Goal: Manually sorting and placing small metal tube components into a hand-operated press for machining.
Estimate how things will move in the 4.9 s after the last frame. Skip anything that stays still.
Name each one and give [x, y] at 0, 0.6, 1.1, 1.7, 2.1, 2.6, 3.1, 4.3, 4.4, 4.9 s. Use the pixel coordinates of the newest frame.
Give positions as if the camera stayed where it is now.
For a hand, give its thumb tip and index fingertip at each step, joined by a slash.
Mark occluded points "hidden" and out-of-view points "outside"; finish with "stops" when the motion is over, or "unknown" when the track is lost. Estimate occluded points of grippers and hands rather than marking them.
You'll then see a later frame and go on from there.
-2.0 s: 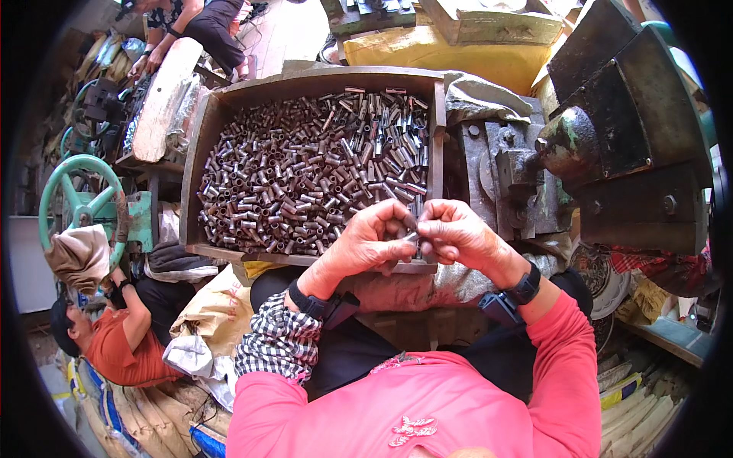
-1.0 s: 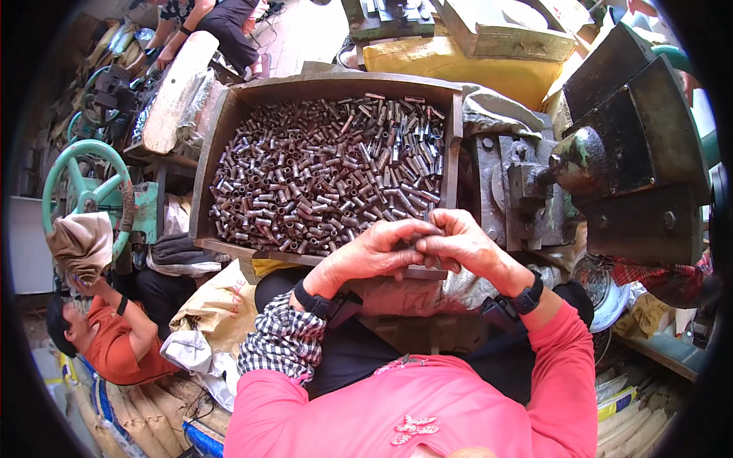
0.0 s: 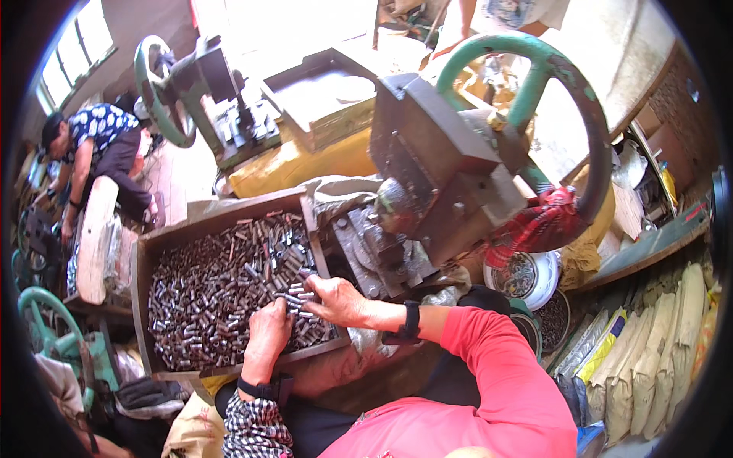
left hand: [291, 316]/[282, 310] [298, 313]/[286, 307] [298, 311]/[293, 305] [314, 316]/[307, 311] [318, 315]/[308, 311] [317, 308]/[315, 301] [319, 305]/[318, 300] [317, 311]/[317, 298] [319, 317]/[323, 303] [310, 312]/[320, 302]
right hand: [309, 304]/[312, 288] [315, 308]/[320, 303] [322, 305]/[326, 298] [322, 298]/[322, 293] [319, 303]/[319, 298] [324, 291]/[323, 289] [325, 288]/[323, 287] [328, 295]/[330, 289] [329, 303]/[329, 297] [326, 303]/[325, 294]

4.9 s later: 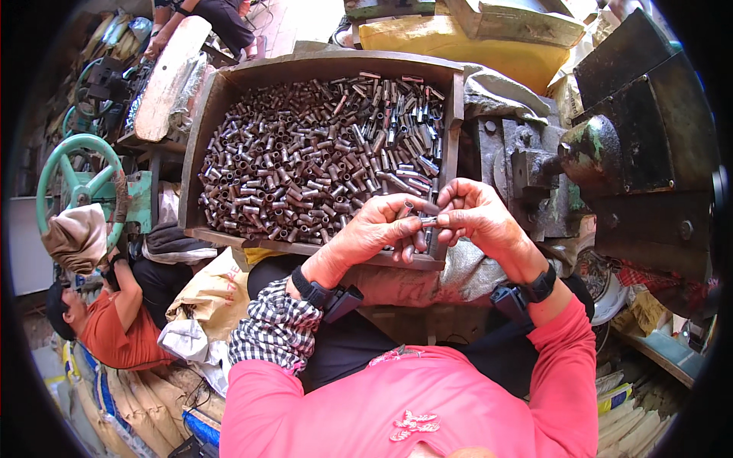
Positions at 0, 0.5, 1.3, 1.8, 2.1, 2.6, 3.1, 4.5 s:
small metal tube: [428, 221] [428, 208] [430, 210] [430, 219] [425, 163] hidden hidden hidden
left hand: [417, 217]/[431, 208] [416, 200]/[424, 194] [416, 202]/[427, 196] [421, 228]/[438, 205] [366, 178]/[375, 168] [380, 210]/[379, 199] [372, 213]/[377, 203] [405, 195]/[408, 190]
right hand: [443, 214]/[443, 202] [441, 206]/[438, 214] [446, 208]/[448, 223] [431, 219]/[430, 227] [426, 181]/[429, 176] [425, 189]/[429, 179] [436, 212]/[442, 201] [440, 191]/[435, 199]

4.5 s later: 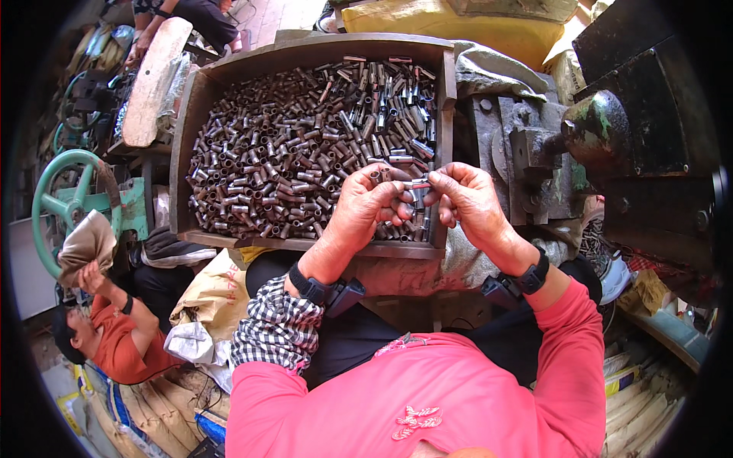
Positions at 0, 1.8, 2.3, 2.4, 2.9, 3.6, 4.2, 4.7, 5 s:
small metal tube: [417, 183] [410, 177] [476, 159] [485, 145] [499, 144] [506, 149] [499, 147] [505, 152] [500, 146]
left hand: [399, 182]/[402, 177] [398, 178]/[402, 170] [470, 159]/[464, 153] [480, 147]/[476, 142] [490, 144]/[488, 143] [510, 150]/[504, 148] [502, 157]/[503, 147] [505, 153]/[504, 146] [510, 153]/[506, 147]
right hand: [435, 175]/[431, 184] [625, 304]/[635, 293] [675, 266]/[688, 246] [683, 265]/[697, 253] unknown

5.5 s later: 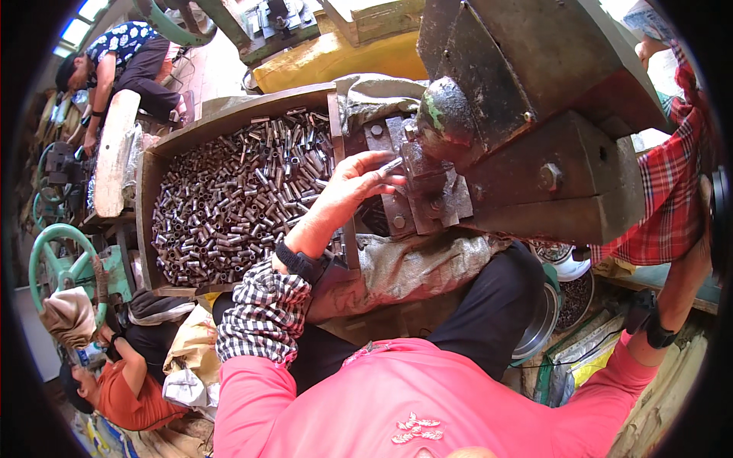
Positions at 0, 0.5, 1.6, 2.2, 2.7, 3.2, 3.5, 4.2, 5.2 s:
green press handwheel with red cloth wrap: [662, 109] [664, 106] [619, 61] [619, 61] [619, 61] [619, 61] [619, 61] hidden hidden
small metal tube: [391, 166] [396, 169] [318, 232] hidden hidden hidden hidden hidden hidden
left hand: [385, 170]/[393, 156] [394, 170]/[401, 165] [313, 245]/[311, 230] [313, 238]/[310, 232] [312, 236]/[311, 231] [308, 229]/[303, 223] [302, 234]/[300, 228] [299, 234]/[299, 227] [295, 232]/[296, 226]
right hand: [705, 208]/[700, 180] [711, 206]/[703, 175] [622, 271]/[647, 238] [414, 291]/[426, 262] [375, 269]/[371, 233] [385, 196]/[378, 165] [347, 231]/[341, 223] [325, 212]/[323, 208] [308, 212]/[317, 211]

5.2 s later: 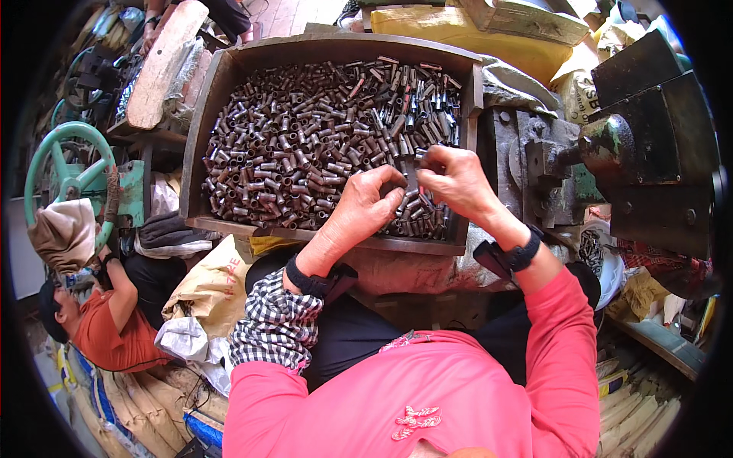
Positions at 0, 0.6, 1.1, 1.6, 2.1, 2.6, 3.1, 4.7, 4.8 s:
small metal tube: [417, 161] [433, 184] [431, 185] [439, 190] [430, 183] [425, 186] [420, 230] hidden hidden
left hand: [400, 191]/[400, 184] [414, 184]/[420, 179] [413, 184]/[419, 177] [412, 182]/[419, 179] [414, 179]/[417, 180] [414, 181]/[417, 186] [423, 242]/[438, 200] [386, 228]/[383, 226] [385, 234]/[384, 230]
right hand: [423, 173]/[428, 175] [451, 181]/[450, 178] [446, 188]/[445, 183] [442, 195]/[441, 183] [447, 179]/[445, 178] [442, 183]/[442, 185] [434, 228]/[435, 228] [410, 321]/[412, 322] [410, 321]/[411, 322]

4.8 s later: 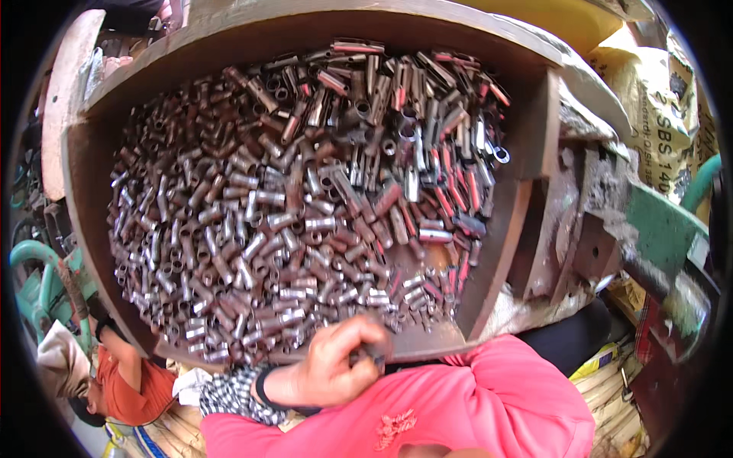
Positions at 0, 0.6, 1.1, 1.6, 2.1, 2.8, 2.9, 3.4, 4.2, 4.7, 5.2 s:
small metal tube: hidden hidden hidden hidden hidden hidden hidden [435, 299] [450, 303] stops
left hand: [380, 354]/[378, 347] [369, 284]/[378, 272] [370, 270]/[385, 265] [387, 281]/[377, 269] [393, 261]/[375, 255] [404, 256]/[395, 252] [405, 257]/[397, 251] [417, 309]/[418, 297] [413, 299]/[424, 288] [427, 310]/[435, 287] [431, 314]/[440, 288]
right hand: [409, 323]/[410, 320] [408, 324]/[405, 322] [414, 333]/[416, 322] [496, 286]/[500, 282] [434, 243]/[437, 235] [434, 269]/[436, 261] [434, 268]/[436, 261] [450, 312]/[444, 297] [478, 311]/[470, 296] [481, 298]/[470, 296] [479, 295]/[469, 298]

